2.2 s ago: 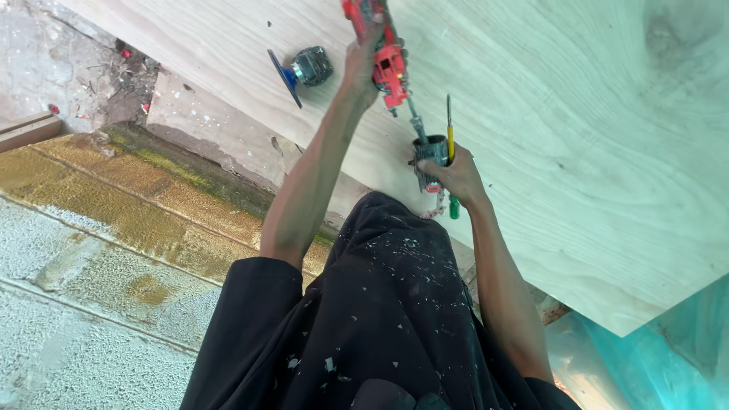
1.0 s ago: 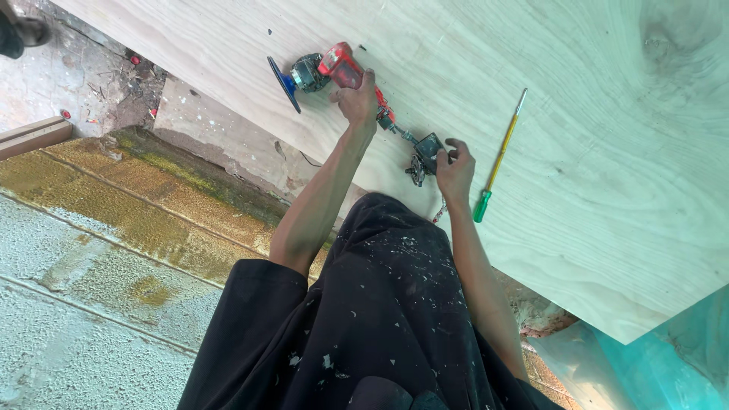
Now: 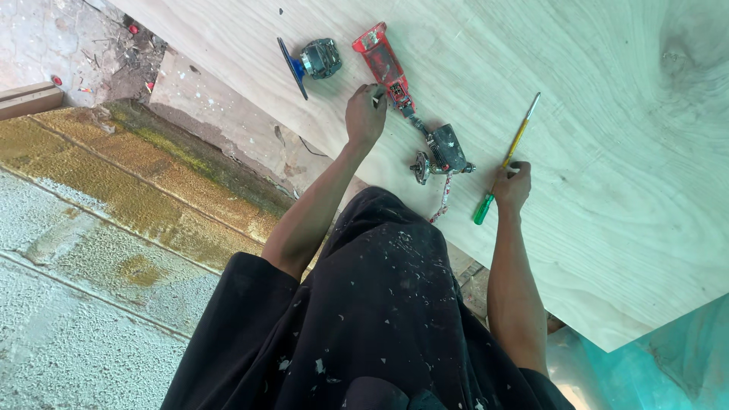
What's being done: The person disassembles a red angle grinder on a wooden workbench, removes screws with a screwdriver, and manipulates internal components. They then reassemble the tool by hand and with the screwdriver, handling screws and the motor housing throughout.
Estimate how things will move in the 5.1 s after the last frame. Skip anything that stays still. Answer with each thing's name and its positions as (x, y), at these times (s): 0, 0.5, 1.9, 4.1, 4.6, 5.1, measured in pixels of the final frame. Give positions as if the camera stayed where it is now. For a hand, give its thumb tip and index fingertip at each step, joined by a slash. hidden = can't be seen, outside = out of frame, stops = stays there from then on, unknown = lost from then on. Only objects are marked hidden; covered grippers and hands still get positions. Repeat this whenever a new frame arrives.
red angle grinder motor housing: (385, 66) (385, 66) (385, 66) hidden hidden (384, 82)
yellow screwdriver with green handle: (508, 158) (454, 156) (400, 178) (397, 167) (394, 164) (469, 184)
left hand: (389, 91)/(390, 83) (400, 94)/(395, 95) (405, 124)/(402, 122) unknown
right hand: (501, 161)/(515, 158) (462, 168)/(462, 165) (397, 180)/(394, 182) (398, 168)/(397, 166) (392, 169)/(393, 166) (439, 189)/(439, 180)

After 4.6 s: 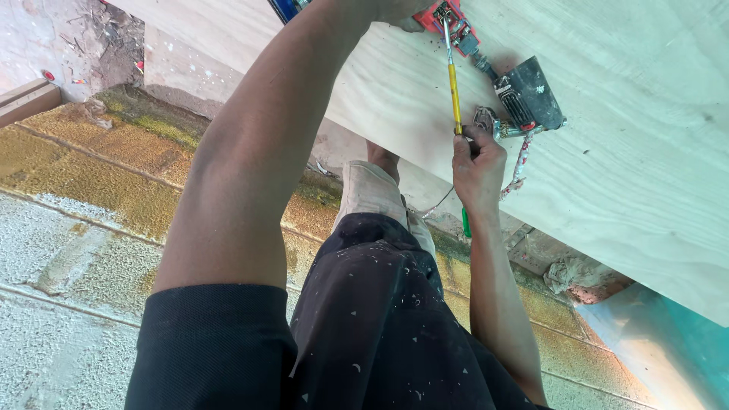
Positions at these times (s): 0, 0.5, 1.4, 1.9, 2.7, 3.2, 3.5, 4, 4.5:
red angle grinder motor housing: hidden (438, 7) outside outside outside outside (380, 44) (436, 44) (434, 53)
yellow screwdriver with green handle: (458, 128) (604, 157) (576, 253) (581, 270) (571, 95) (509, 113) (486, 119) (462, 166) (473, 159)
right hand: (457, 135)/(457, 130) (551, 169)/(548, 155) (571, 255)/(575, 249) (537, 265)/(565, 268) (585, 144)/(633, 95) (487, 44)/(488, 27) (454, 71)/(458, 49) (459, 175)/(464, 152) (472, 166)/(472, 143)

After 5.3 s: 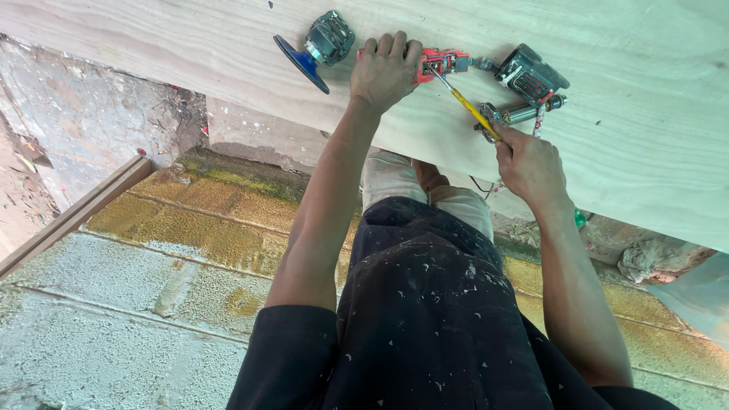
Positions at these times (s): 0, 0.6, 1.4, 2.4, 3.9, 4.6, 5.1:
yellow screwdriver with green handle: (501, 140) (490, 131) (484, 154) (482, 160) (512, 149) (514, 155) (521, 142)
left hand: (423, 73)/(413, 42) (424, 75)/(418, 37) (423, 77)/(417, 41) (416, 78)/(414, 46) (415, 85)/(416, 53) (410, 91)/(415, 51) (411, 91)/(413, 52)
right hand: (500, 146)/(494, 127) (486, 137)/(483, 114) (483, 160)/(482, 141) (480, 164)/(477, 144) (507, 148)/(499, 135) (491, 145)/(499, 153) (499, 138)/(504, 134)

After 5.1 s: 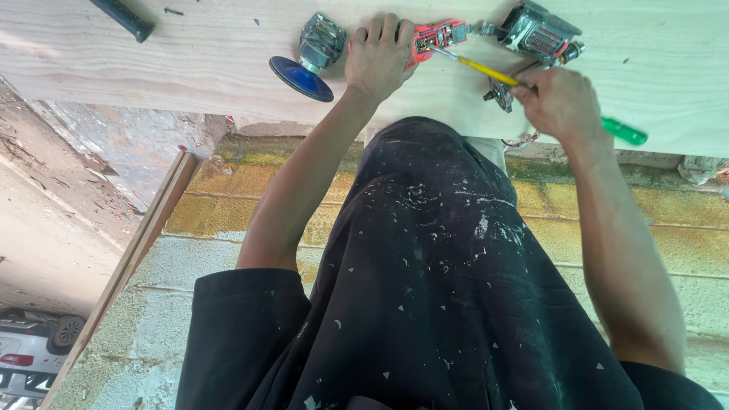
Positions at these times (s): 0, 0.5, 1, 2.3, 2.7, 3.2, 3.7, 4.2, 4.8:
red angle grinder motor housing: (410, 43) (411, 44) (411, 43) (407, 44) (416, 37) (416, 37) (416, 37) (423, 64) (411, 74)
yellow screwdriver with green handle: (535, 92) (525, 116) (534, 88) (464, 118) (466, 112) (484, 112) (495, 115) (502, 122) (483, 149)
left hand: (412, 60)/(406, 23) (410, 57)/(406, 24) (413, 59)/(407, 24) (423, 39)/(422, 34) (424, 26)/(423, 23) (422, 12)/outside outside (417, 90)/(401, 44) (411, 82)/(393, 50)
right hand: (511, 93)/(517, 86) (498, 108)/(506, 110) (514, 90)/(518, 82) (459, 116)/(454, 117) (461, 111)/(455, 110) (470, 111)/(470, 106) (484, 114)/(483, 108) (497, 125)/(493, 120) (483, 145)/(479, 136)

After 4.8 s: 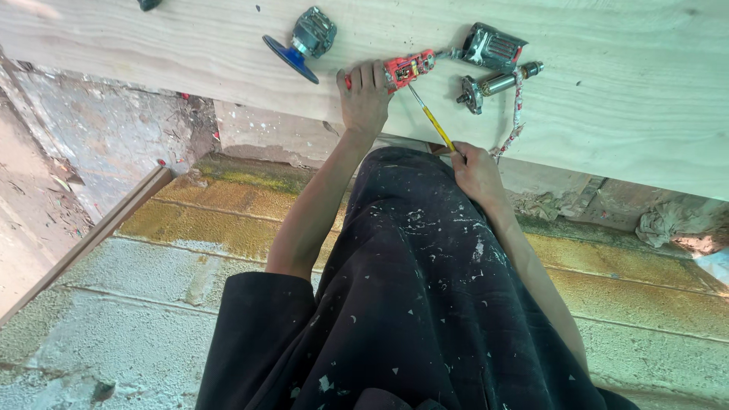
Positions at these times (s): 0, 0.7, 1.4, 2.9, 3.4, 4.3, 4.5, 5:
yellow screwdriver with green handle: (453, 150) (472, 138) (443, 136) (571, 102) (643, 67) stops
small carbon brush with spring: hidden hidden hidden hidden hidden (481, 11) (481, 64) (490, 140)
left hand: (392, 90)/(377, 55) (394, 88)/(380, 52) (394, 90)/(379, 50) (401, 87)/(382, 46) (402, 100)/(387, 65) outside/(484, 7) (476, 62)/(476, 52) (486, 144)/(485, 132)
right hand: (454, 151)/(451, 145) (460, 132)/(461, 127) (444, 135)/(439, 135) (567, 101)/(565, 94) (473, 80)/(501, 17) (532, 99)/(534, 88) (504, 96)/(502, 76) (484, 157)/(505, 122)

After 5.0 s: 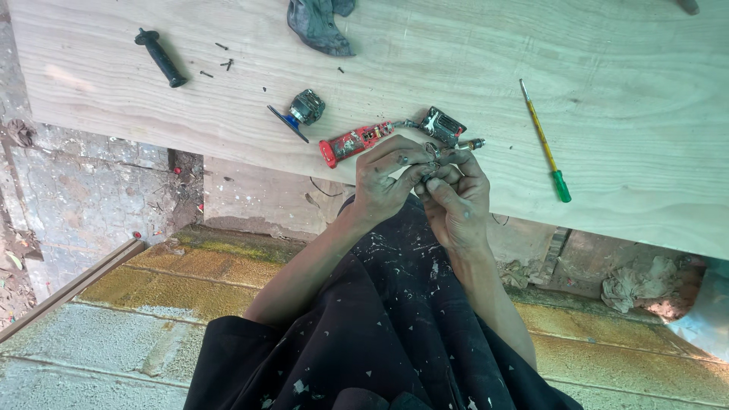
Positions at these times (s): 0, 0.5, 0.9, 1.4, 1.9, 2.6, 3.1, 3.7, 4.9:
red angle grinder motor housing: (352, 142) (352, 142) (352, 142) (352, 142) (352, 142) (352, 142) (352, 142) (359, 144) (421, 228)
black grinder rear cover with cord: (443, 126) (443, 126) (443, 126) (443, 126) (443, 126) (443, 126) (443, 126) (443, 126) (458, 178)
small carbon brush with spring: (433, 166) (426, 183) (441, 204) (441, 195) (441, 189) (433, 196) (480, 222) (461, 201) (431, 222)
left hand: (430, 167)/(427, 157) (421, 181)/(422, 175) (441, 198)/(435, 192) (434, 197)/(433, 189) (433, 194)/(437, 178) (432, 211)/(429, 199) (392, 191)/(389, 183) (376, 160)/(368, 130) (429, 251)/(414, 205)
right hand: (431, 181)/(443, 156) (456, 196)/(461, 178) (447, 208)/(449, 189) (452, 192)/(438, 188) (447, 195)/(453, 181) (440, 195)/(441, 174) (492, 208)/(492, 205) (470, 202)/(473, 197) (438, 225)/(439, 215)

